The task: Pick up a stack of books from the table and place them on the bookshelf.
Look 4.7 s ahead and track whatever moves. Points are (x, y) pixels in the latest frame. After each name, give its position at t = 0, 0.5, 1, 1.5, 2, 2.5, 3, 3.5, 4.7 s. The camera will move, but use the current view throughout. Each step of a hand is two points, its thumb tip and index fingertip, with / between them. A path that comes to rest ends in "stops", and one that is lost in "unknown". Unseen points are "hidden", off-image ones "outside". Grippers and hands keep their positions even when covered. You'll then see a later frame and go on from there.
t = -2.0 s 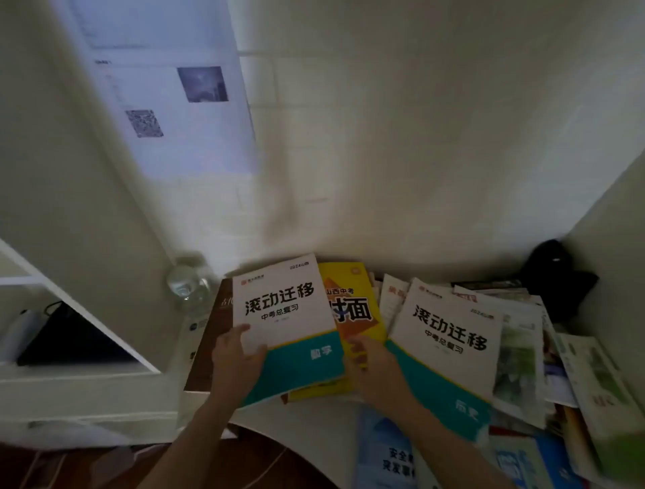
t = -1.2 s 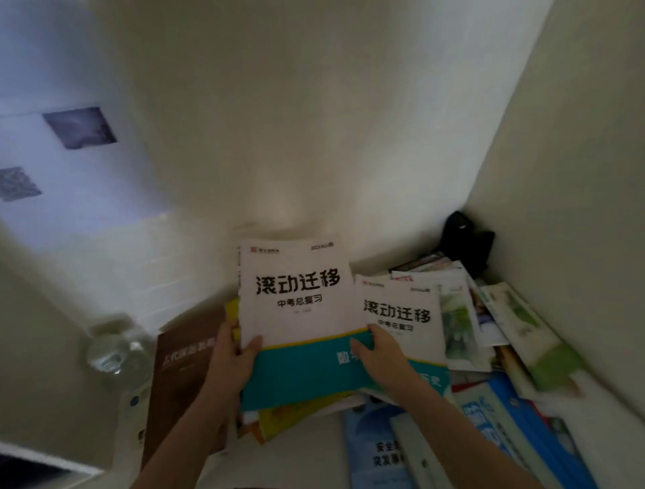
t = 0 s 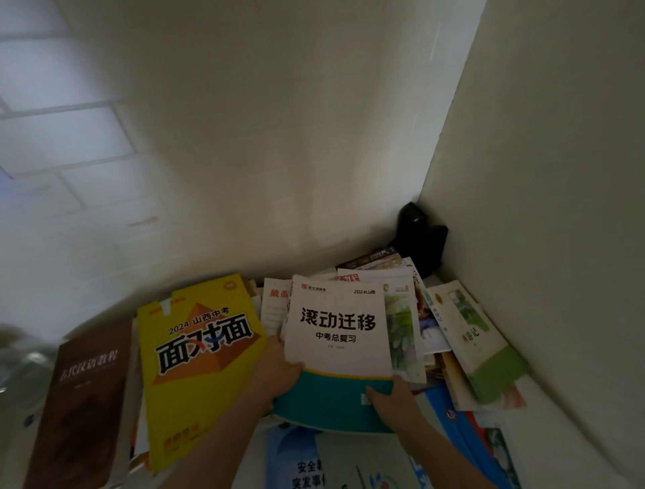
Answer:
white and teal math workbook: (336, 353) (298, 348) (193, 372) (199, 366) (197, 366) (155, 347) (149, 339) (142, 336) hidden
left hand: (303, 360)/(288, 340) (258, 355)/(251, 339) (175, 398)/(149, 392) (184, 388)/(156, 391) (180, 400)/(156, 376) (147, 372)/(129, 346) (136, 361)/(133, 325) (121, 354)/(101, 337) unknown
right hand: (367, 386)/(377, 373) (344, 373)/(349, 360) (256, 365)/(269, 346) (260, 373)/(268, 356) (249, 363)/(257, 346) (225, 337)/(229, 300) (207, 335)/(237, 301) (222, 334)/(234, 300) unknown

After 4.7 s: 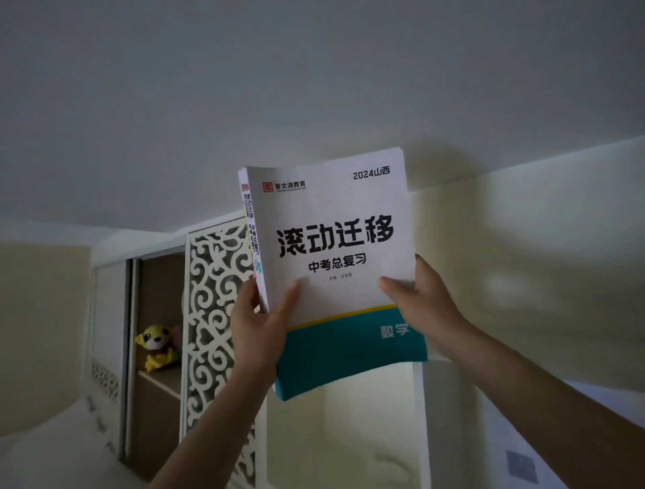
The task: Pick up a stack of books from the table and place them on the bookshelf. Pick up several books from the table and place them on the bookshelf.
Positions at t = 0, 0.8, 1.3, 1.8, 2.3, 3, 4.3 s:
white and teal math workbook: (336, 272) (299, 267) (299, 268) (293, 269) (293, 267) (306, 307) hidden
blue and grey exam book: (335, 363) (273, 267) (262, 74) hidden hidden hidden hidden
left hand: (299, 285)/(284, 280) (281, 269)/(270, 265) (278, 268)/(263, 264) (272, 283)/(262, 276) (273, 288)/(265, 284) (396, 446)/(401, 448) unknown
right hand: (380, 277)/(384, 262) (323, 271)/(329, 267) (321, 275)/(325, 271) (299, 275)/(315, 262) (297, 287)/(317, 268) (426, 433)/(418, 428) unknown

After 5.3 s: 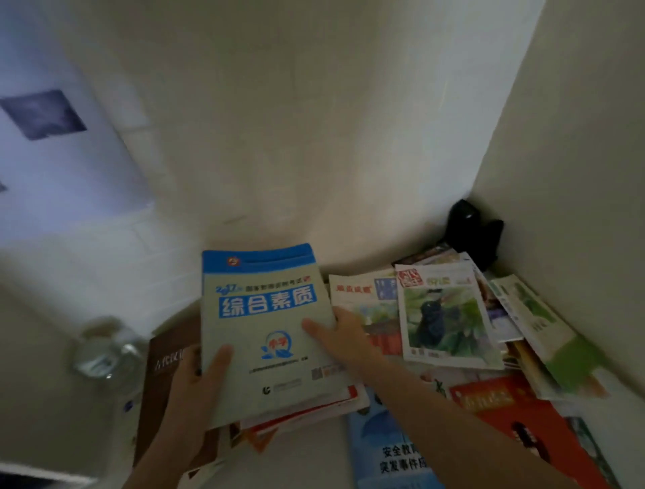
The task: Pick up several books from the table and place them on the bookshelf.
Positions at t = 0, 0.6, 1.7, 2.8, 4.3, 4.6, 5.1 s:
blue and grey exam book: hidden (258, 362) (267, 355) (315, 284) stops
brown textbook: (171, 388) (171, 388) (174, 395) (268, 348) (279, 345) stops
bird cover magazine: (443, 316) (443, 316) (443, 316) (443, 316) (385, 317) (386, 318) (418, 320)
red pavilion cover magazine: (368, 308) (368, 308) (368, 308) (368, 308) (339, 295) (339, 296) (372, 299)
left hand: (231, 346)/(225, 346) (236, 386)/(222, 384) (145, 409)/(130, 402) (244, 363)/(215, 361) (355, 331)/(343, 309) (367, 337)/(345, 310) (395, 333)/(387, 306)
right hand: (305, 320)/(308, 316) (308, 348)/(303, 346) (301, 346)/(305, 337) (299, 353)/(306, 336) (416, 343)/(422, 343) (419, 337)/(422, 340) (443, 345)/(444, 332)

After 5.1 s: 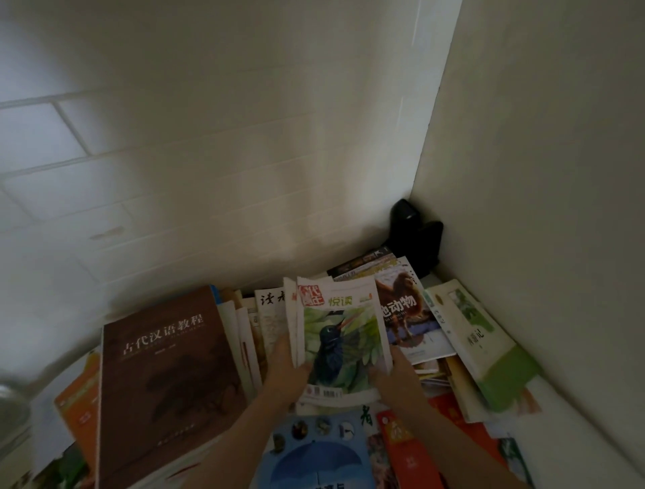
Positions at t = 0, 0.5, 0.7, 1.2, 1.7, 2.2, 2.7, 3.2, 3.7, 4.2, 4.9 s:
blue and grey exam book: (220, 308) (220, 308) (220, 308) (220, 308) (105, 377) outside hidden hidden hidden hidden hidden
brown textbook: (169, 383) (169, 383) (169, 383) (169, 383) (195, 460) hidden hidden hidden hidden hidden hidden
bird cover magazine: (341, 341) (161, 340) (168, 365) (161, 381) (178, 379) outside hidden hidden hidden hidden hidden
red pavilion cover magazine: (291, 318) (94, 332) (111, 355) hidden hidden hidden hidden hidden hidden hidden hidden
left hand: (313, 359)/(306, 327) (128, 383)/(115, 352) (128, 407)/(120, 380) (131, 424)/(118, 406) (149, 411)/(129, 403) outside unknown
right hand: (367, 368)/(371, 352) (216, 353)/(215, 331) (215, 390)/(217, 372) (210, 374)/(223, 369) (223, 383)/(231, 383) outside unknown

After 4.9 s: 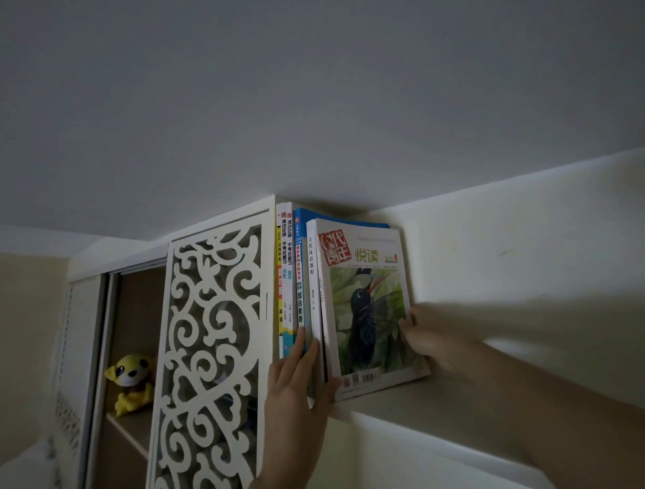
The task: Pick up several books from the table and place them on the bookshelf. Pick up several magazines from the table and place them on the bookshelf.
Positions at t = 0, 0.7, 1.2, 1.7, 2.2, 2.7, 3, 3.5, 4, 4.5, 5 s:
bird cover magazine: (368, 308) (360, 310) (357, 311) outside hidden hidden hidden hidden hidden hidden hidden
left hand: (341, 380)/(318, 333) (334, 395)/(324, 350) (324, 409)/(327, 382) unknown
right hand: (399, 315)/(397, 316) (383, 337)/(402, 345) (361, 387)/(371, 350) unknown

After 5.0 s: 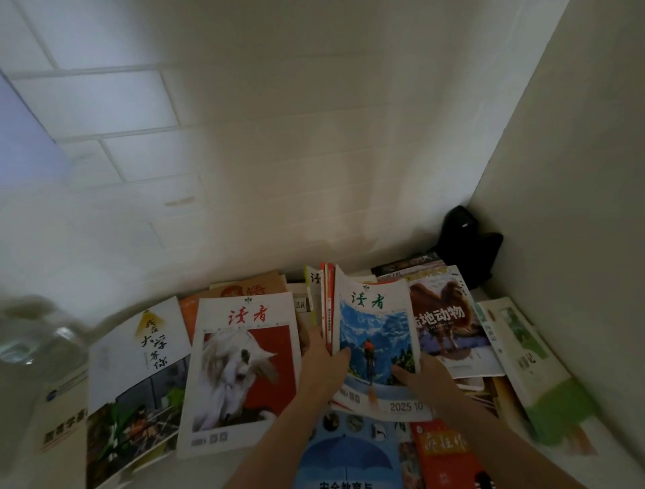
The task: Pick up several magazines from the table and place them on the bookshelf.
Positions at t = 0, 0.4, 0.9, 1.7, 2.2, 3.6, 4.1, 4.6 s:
cyclist cover magazine: (375, 345) (274, 348) (266, 364) (242, 301) (259, 322) hidden hidden hidden
orange magazine: (324, 302) (211, 315) (211, 335) (159, 260) hidden hidden hidden hidden
white horse cover magazine: (242, 371) (242, 371) (188, 353) hidden hidden hidden hidden hidden
left hand: (345, 349)/(330, 330) (238, 362)/(224, 343) (232, 384)/(201, 374) (196, 328)/(169, 291) (231, 344)/(213, 312) unknown
right hand: (389, 367)/(395, 364) (305, 367)/(311, 357) (285, 379)/(305, 357) (272, 332)/(289, 296) (275, 338)/(297, 302) unknown

